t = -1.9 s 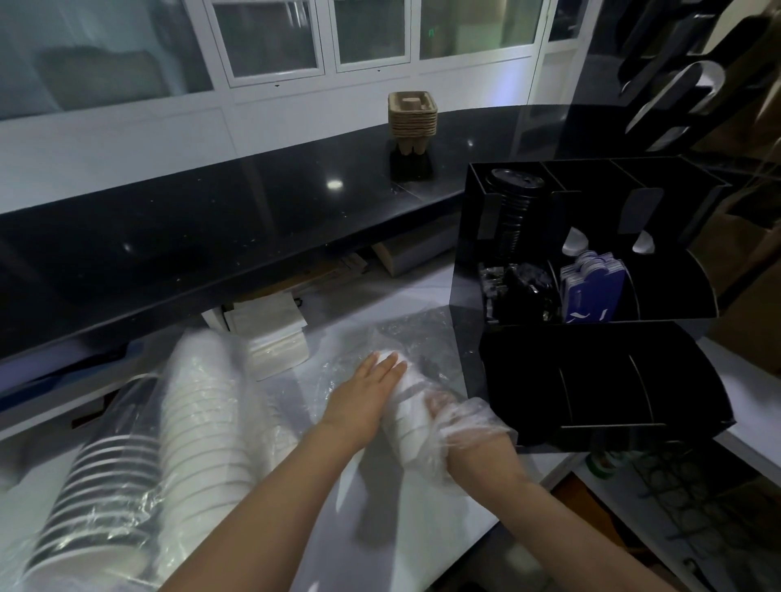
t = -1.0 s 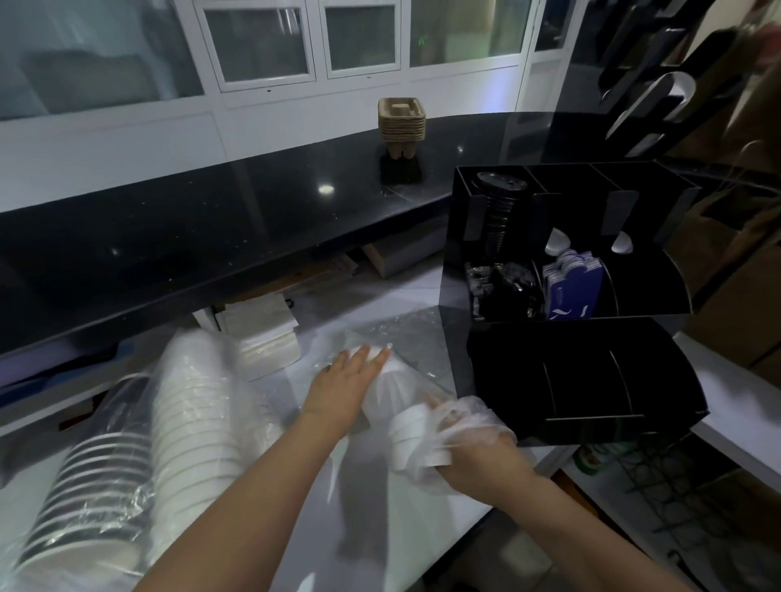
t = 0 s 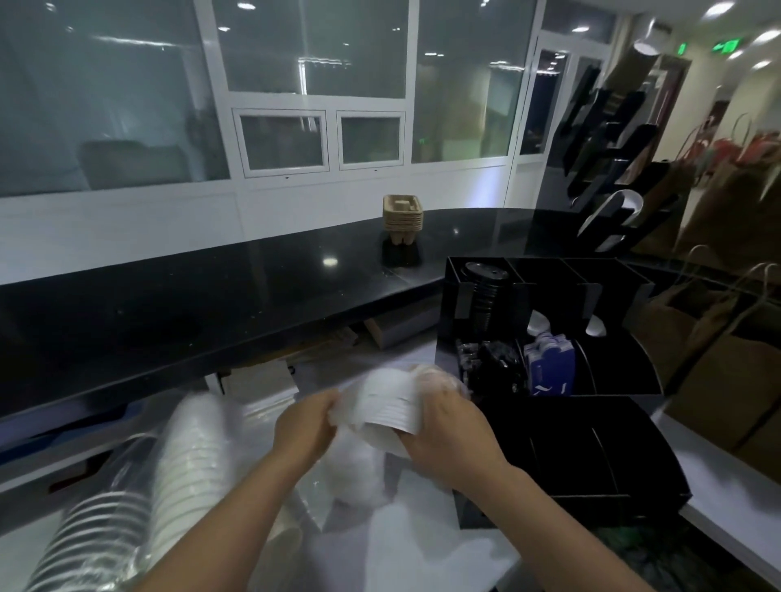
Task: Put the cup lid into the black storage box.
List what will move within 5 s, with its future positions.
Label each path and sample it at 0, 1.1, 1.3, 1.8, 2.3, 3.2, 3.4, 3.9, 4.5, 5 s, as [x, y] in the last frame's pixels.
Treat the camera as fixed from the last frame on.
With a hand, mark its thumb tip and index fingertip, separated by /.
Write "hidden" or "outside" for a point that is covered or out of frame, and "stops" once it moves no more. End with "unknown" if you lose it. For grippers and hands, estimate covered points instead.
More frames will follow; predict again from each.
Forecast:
stack of white cup lids: [390, 408] [455, 298] [461, 291] [545, 252] [586, 237] [625, 254] [620, 251] [611, 260] [599, 290] [597, 295]
stack of white cup lids: [355, 470] [353, 448] [353, 448] hidden hidden hidden hidden hidden hidden hidden
clear plastic bag: [360, 442] [382, 419] stops
left hand: [332, 408]/[341, 404] [447, 313]/[428, 281] [459, 293]/[449, 251] [546, 260]/[534, 217] [564, 244]/[576, 199] [637, 282]/[614, 222] [628, 281]/[605, 215] [614, 286]/[600, 228] [606, 295]/[594, 286] [604, 293]/[587, 294]
right hand: [394, 414]/[401, 374] [458, 296]/[494, 272] [460, 289]/[496, 259] [542, 274]/[562, 222] [589, 279]/[599, 212] [621, 287]/[638, 230] [609, 287]/[630, 233] [604, 292]/[623, 246] [605, 324]/[607, 281] [610, 319]/[603, 294]

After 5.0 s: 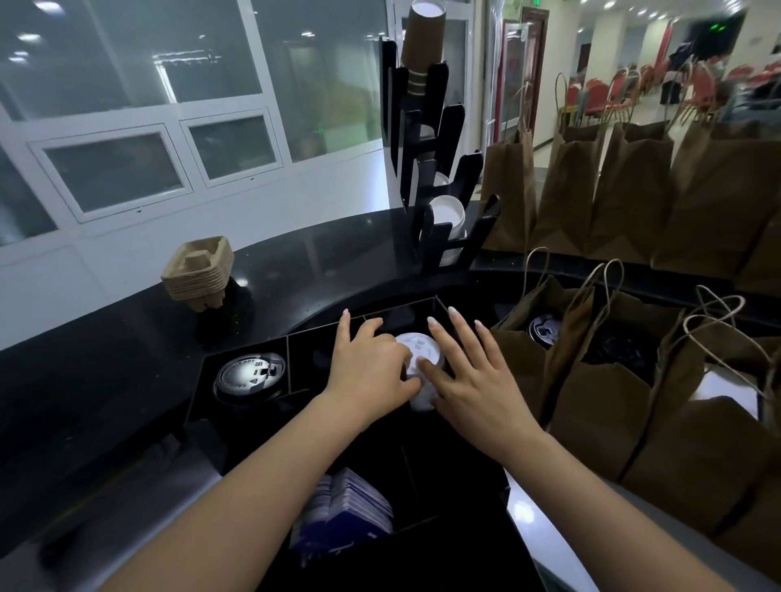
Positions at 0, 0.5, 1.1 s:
left hand: [420, 365]/[407, 362] [337, 359]/[329, 327] outside
right hand: [441, 389]/[427, 356] [394, 363]/[373, 341] outside

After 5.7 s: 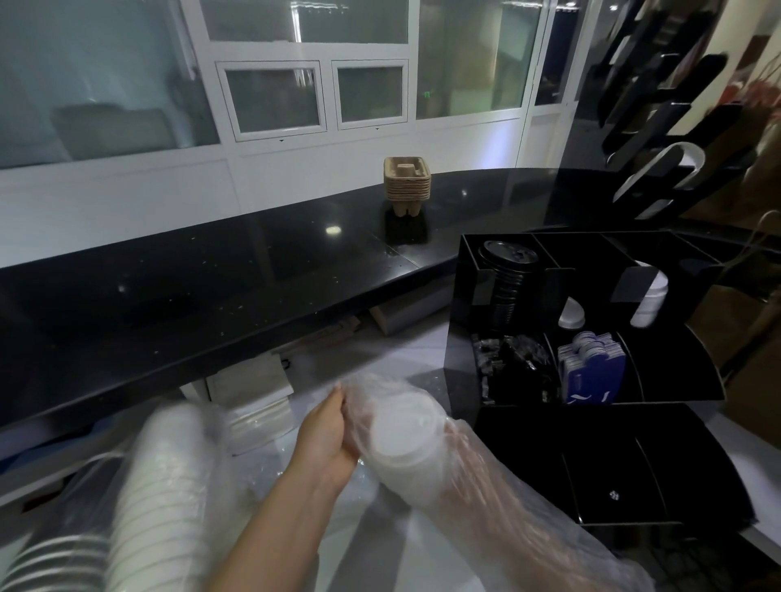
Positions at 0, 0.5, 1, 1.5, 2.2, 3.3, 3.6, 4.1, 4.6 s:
stack of white cup lids: hidden hidden [423, 452] [429, 442] [461, 420] [609, 243] [621, 227] [613, 226] [582, 241]
clear plastic bag: [470, 482] [472, 501] [389, 456] [326, 435] [358, 445] stops
left hand: [346, 381]/[369, 387] [408, 416]/[394, 415] [286, 396]/[289, 408] [347, 404]/[337, 378] [367, 429]/[376, 405] [640, 199]/[591, 197] [648, 185]/[607, 177] [664, 189]/[602, 187] [606, 253]/[574, 208]

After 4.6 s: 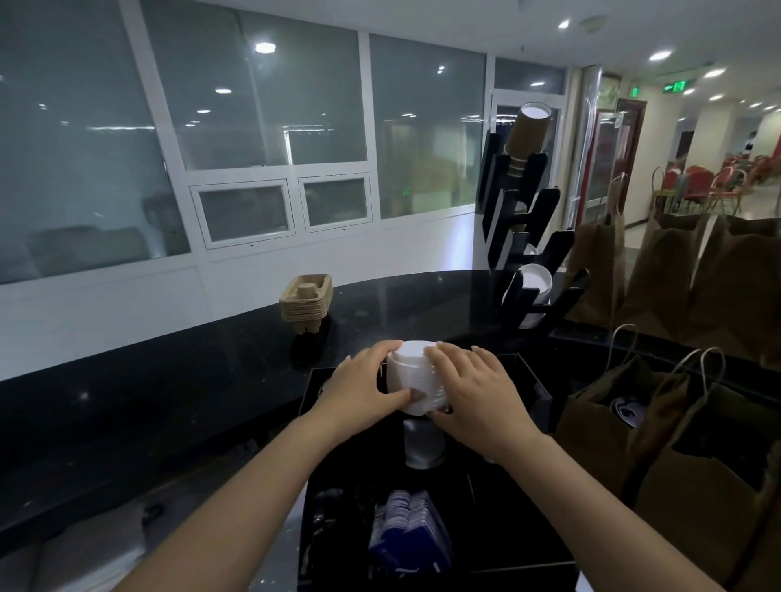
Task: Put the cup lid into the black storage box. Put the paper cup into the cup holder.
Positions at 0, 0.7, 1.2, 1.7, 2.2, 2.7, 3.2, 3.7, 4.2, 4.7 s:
stack of white cup lids: [498, 411] [498, 411] [498, 411] [498, 411] [498, 411] [498, 411] [498, 411] [498, 411] [494, 417] [507, 368]
stack of white cup lids: [416, 376] [420, 404] [422, 415] [421, 419] [422, 418] [424, 422] [424, 422] [424, 422] [423, 421] [432, 375]
black compartment storage box: [430, 519] [430, 519] [430, 519] [430, 519] [430, 519] [430, 519] [430, 519] [432, 540] [430, 537] [446, 482]
left hand: [424, 395]/[405, 343] [418, 417]/[411, 381] [418, 424]/[421, 387] [416, 427]/[409, 412] [415, 415]/[403, 417] [391, 449]/[376, 387] [342, 526]/[299, 455] [328, 505]/[310, 466] [315, 497]/[321, 479] [323, 451]/[320, 427]
right hand: [434, 414]/[433, 356] [440, 440]/[430, 392] [442, 451]/[431, 399] [448, 455]/[446, 431] [450, 458]/[446, 435] [480, 459]/[496, 408] [511, 508]/[531, 457] [544, 512]/[549, 503] [542, 500]/[533, 517] [557, 448]/[549, 421]

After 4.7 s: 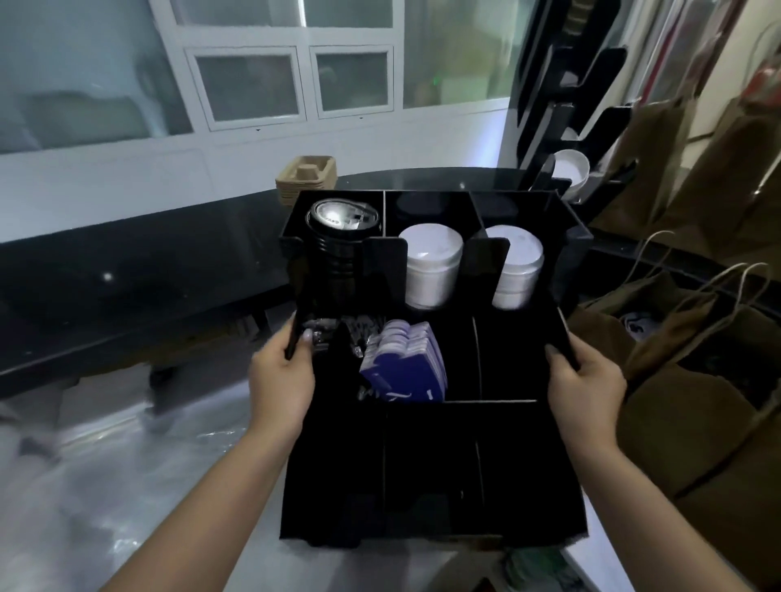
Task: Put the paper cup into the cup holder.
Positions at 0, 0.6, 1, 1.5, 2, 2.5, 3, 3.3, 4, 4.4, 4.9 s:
stack of white cup lids: [515, 262] [533, 127] [538, 80] [495, 105] [481, 98] [478, 95] [475, 82] [471, 77] stops
stack of white cup lids: [430, 262] [430, 131] [439, 74] [420, 96] [408, 97] [405, 90] [413, 77] [415, 73] stops
black compartment storage box: [431, 369] [436, 249] [435, 194] [416, 191] [405, 184] [402, 174] [407, 148] [411, 141] stops
left hand: [306, 329]/[305, 305] [293, 209]/[299, 190] [305, 136]/[321, 122] [309, 138]/[322, 136] [306, 139]/[317, 131] [312, 132]/[312, 138] [367, 212]/[327, 171] [374, 213]/[343, 184] [381, 204]/[358, 205] [396, 204]/[394, 195] [497, 198]/[504, 217]
right hand: [553, 348]/[551, 321] [579, 201]/[582, 166] [569, 146]/[570, 105] [515, 153]/[511, 125] [462, 138]/[470, 114] [392, 269]/[421, 265] [405, 244]/[436, 242] [412, 229]/[439, 225] [420, 212]/[443, 203] [480, 197]/[484, 192] [592, 172]/[606, 190]

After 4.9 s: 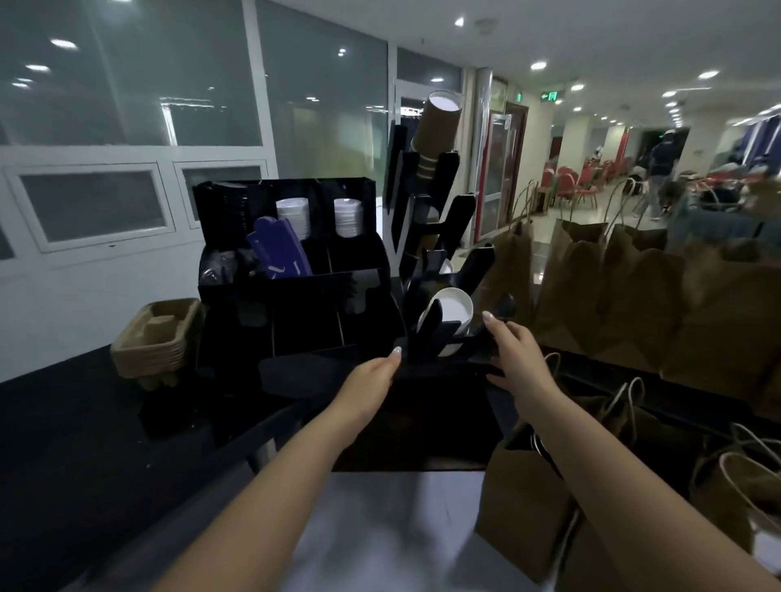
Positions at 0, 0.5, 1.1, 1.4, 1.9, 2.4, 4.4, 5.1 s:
black tiered cup holder with paper cups: [436, 238] [445, 233] [448, 245] [448, 247] [456, 257] [481, 269] outside outside
left hand: [399, 349]/[411, 366] [418, 332]/[426, 358] [426, 355]/[441, 371] [436, 359]/[446, 363] [435, 354]/[446, 363] [444, 368]/[455, 379] outside outside
right hand: [485, 315]/[498, 322] [481, 297]/[482, 302] [486, 337]/[491, 324] [493, 345]/[488, 342] [509, 375]/[503, 354] [541, 410]/[527, 367] outside outside

